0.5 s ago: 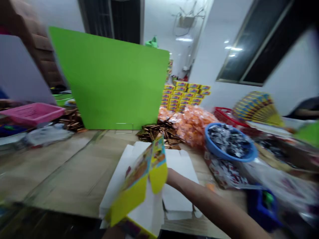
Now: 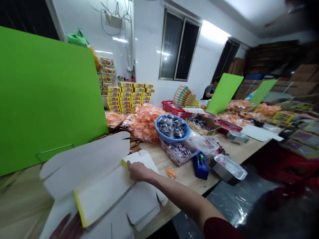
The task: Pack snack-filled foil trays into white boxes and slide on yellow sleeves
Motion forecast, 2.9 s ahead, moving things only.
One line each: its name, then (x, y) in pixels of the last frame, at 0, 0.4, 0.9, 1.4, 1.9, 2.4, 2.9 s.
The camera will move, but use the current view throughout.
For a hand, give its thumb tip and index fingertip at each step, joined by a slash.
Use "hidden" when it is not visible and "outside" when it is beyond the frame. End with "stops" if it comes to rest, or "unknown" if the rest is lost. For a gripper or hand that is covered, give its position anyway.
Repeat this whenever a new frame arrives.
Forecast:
unfolded white and yellow box: (100, 193) (111, 183) (126, 171) stops
foil tray with a red packet: (230, 166) (230, 166) (228, 166) (228, 164) (235, 161) (179, 174) (164, 184)
right hand: (130, 177)/(127, 166) (169, 158)/(168, 158) (234, 160)/(233, 160) (231, 157)/(232, 160) (242, 156)/(244, 162) (190, 156)/(189, 158) (177, 150)/(179, 150)

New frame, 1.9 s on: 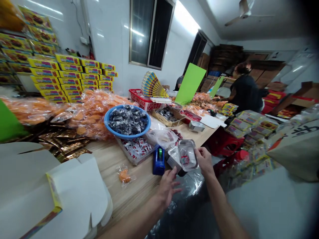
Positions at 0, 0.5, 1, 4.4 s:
foil tray with a red packet: (187, 155) (121, 185) (98, 204) hidden
left hand: (174, 168)/(175, 170) (117, 181)/(117, 175) (98, 198)/(100, 191) unknown
right hand: (193, 149)/(195, 153) (144, 156)/(145, 157) (133, 149)/(137, 148) unknown

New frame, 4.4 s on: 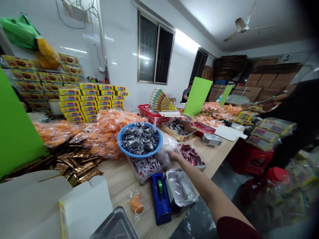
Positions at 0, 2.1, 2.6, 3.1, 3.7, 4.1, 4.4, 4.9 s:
handful of red snack packets: hidden hidden (186, 152) (188, 150) (131, 192) (113, 201) (118, 199) (111, 205)

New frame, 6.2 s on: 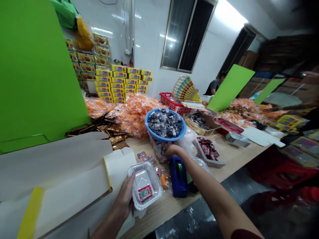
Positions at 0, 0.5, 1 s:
foil tray with a red packet: (145, 185) (153, 173) (159, 172)
small white and red sachet: hidden (167, 146) (159, 150)
left hand: (138, 172)/(140, 170) (147, 161)/(150, 162) (152, 159)/(156, 160)
right hand: (161, 149)/(163, 150) (169, 146)/(170, 151) (161, 150)/(164, 155)

